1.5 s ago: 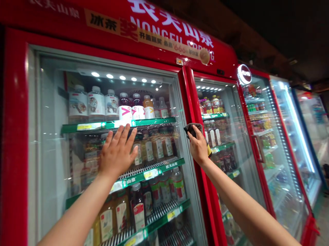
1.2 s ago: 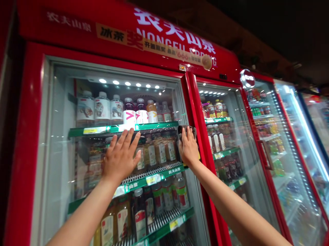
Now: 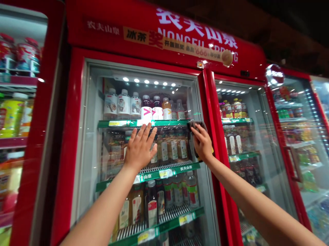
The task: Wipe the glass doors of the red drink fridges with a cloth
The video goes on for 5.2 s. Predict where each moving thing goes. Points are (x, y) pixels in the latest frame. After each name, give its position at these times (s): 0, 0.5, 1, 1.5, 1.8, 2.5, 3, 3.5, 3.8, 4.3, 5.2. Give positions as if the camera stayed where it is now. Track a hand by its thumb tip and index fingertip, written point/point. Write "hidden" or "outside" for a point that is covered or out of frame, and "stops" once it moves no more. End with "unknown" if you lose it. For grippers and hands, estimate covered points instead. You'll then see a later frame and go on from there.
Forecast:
gray and yellow cleaning cloth: (198, 135) (189, 139) (181, 143) (174, 143) (164, 129) (143, 137) (129, 136) (122, 139) (108, 156) (79, 142) (76, 163)
left hand: (156, 144)/(157, 127) (156, 146)/(157, 129) (156, 147)/(156, 129) (140, 158)/(141, 139) (112, 166)/(117, 147) (113, 168)/(115, 148) (93, 182)/(87, 161) (93, 184)/(81, 161) (85, 185)/(72, 162) (66, 171)/(41, 147) (68, 198)/(49, 176)
right hand: (194, 136)/(189, 128) (185, 145)/(179, 137) (178, 151)/(170, 142) (169, 151)/(162, 141) (156, 134)/(152, 122) (136, 146)/(129, 132) (120, 144)/(116, 130) (114, 149)/(108, 135) (103, 169)/(90, 161) (71, 154)/(59, 148) (65, 181)/(55, 172)

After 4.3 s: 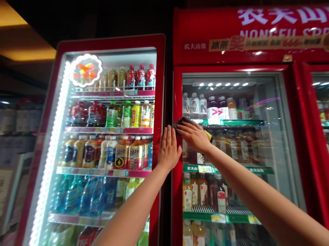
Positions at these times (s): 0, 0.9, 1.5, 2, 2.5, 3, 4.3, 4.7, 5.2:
gray and yellow cleaning cloth: (186, 128) (186, 141) (189, 160) (191, 119) (194, 153) (218, 146) (264, 138) (262, 135) (286, 137)
left hand: (178, 146)/(175, 128) (180, 163)/(175, 147) (183, 184)/(180, 167) (183, 136)/(183, 121) (187, 177)/(185, 160) (201, 159)/(200, 141) (221, 155)/(222, 139) (222, 155)/(223, 138) (223, 154)/(225, 138)
right hand: (183, 135)/(175, 130) (182, 152)/(175, 146) (189, 172)/(180, 164) (187, 125)/(182, 118) (190, 164)/(183, 156) (210, 152)/(206, 140) (252, 142)/(252, 129) (257, 144)/(251, 133) (276, 140)/(275, 128)

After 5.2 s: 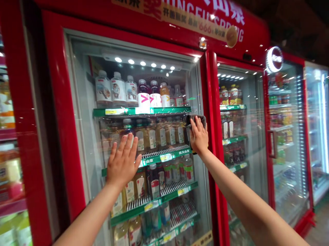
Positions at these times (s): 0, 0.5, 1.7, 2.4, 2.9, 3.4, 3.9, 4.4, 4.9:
gray and yellow cleaning cloth: (197, 128) (203, 137) (200, 137) (180, 145) (170, 148) (166, 145) (164, 146) (151, 149) (145, 147)
right hand: (191, 132)/(190, 120) (198, 140)/(199, 129) (194, 140)/(194, 129) (175, 156)/(171, 145) (166, 159)/(160, 148) (160, 157)/(153, 146) (157, 158)/(151, 146) (144, 161)/(137, 148) (138, 159)/(130, 147)

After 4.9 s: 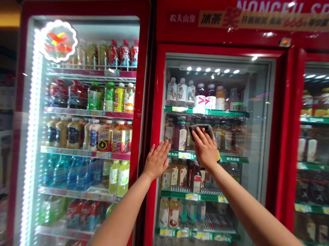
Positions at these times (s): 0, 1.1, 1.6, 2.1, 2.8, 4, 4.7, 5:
gray and yellow cleaning cloth: (204, 137) (177, 138) (166, 143) (166, 131) (166, 173) (176, 142) (173, 152) (190, 160)
left hand: (168, 158)/(171, 144) (157, 165)/(156, 149) (152, 158)/(152, 141) (152, 146)/(152, 129) (153, 190)/(151, 172) (163, 157)/(163, 139) (163, 169)/(160, 151) (169, 168)/(166, 151)
right hand: (195, 144)/(191, 133) (172, 145)/(166, 135) (161, 153)/(153, 146) (159, 140)/(153, 133) (160, 184)/(152, 177) (169, 150)/(163, 141) (168, 160)/(160, 151) (183, 166)/(176, 156)

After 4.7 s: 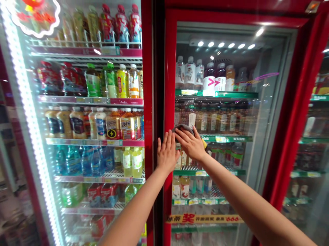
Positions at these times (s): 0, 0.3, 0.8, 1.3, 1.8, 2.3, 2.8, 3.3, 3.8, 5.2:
gray and yellow cleaning cloth: (187, 135) (203, 141) (213, 147) (223, 150) (240, 152) (248, 148) (264, 148) (268, 155) (283, 131) (271, 149)
left hand: (178, 151)/(174, 134) (184, 150)/(180, 134) (186, 150)/(181, 136) (203, 152)/(206, 138) (213, 149)/(217, 135) (213, 148)/(218, 134) (214, 146)/(220, 133) stops
right hand: (182, 142)/(174, 134) (197, 147)/(190, 138) (208, 152)/(203, 142) (219, 154)/(213, 144) (234, 154)/(231, 143) (243, 149)/(244, 137) (257, 149)/(261, 137) (266, 158)/(263, 144) (276, 135)/(273, 123) (263, 154)/(268, 143)

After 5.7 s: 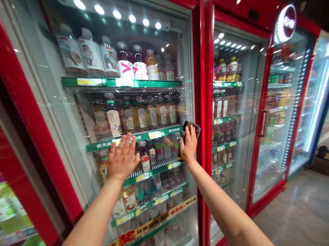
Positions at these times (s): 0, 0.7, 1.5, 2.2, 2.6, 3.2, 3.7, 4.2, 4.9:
gray and yellow cleaning cloth: (190, 135) (185, 155) (169, 159) (176, 154) (168, 164) (157, 157) (152, 166) (134, 170) (94, 180)
left hand: (138, 154)/(135, 138) (138, 154)/(135, 139) (139, 155)/(136, 139) (140, 156)/(137, 140) (135, 166)/(136, 148) (95, 203)/(91, 180) (98, 204)/(93, 180) (95, 207)/(91, 181) (79, 219)/(68, 194)
right hand: (182, 141)/(186, 129) (182, 159)/(175, 151) (170, 166)/(160, 158) (174, 163)/(164, 155) (168, 171)/(154, 166) (154, 168)/(143, 158) (147, 174)/(139, 162) (131, 180)/(119, 169) (93, 194)/(71, 184)

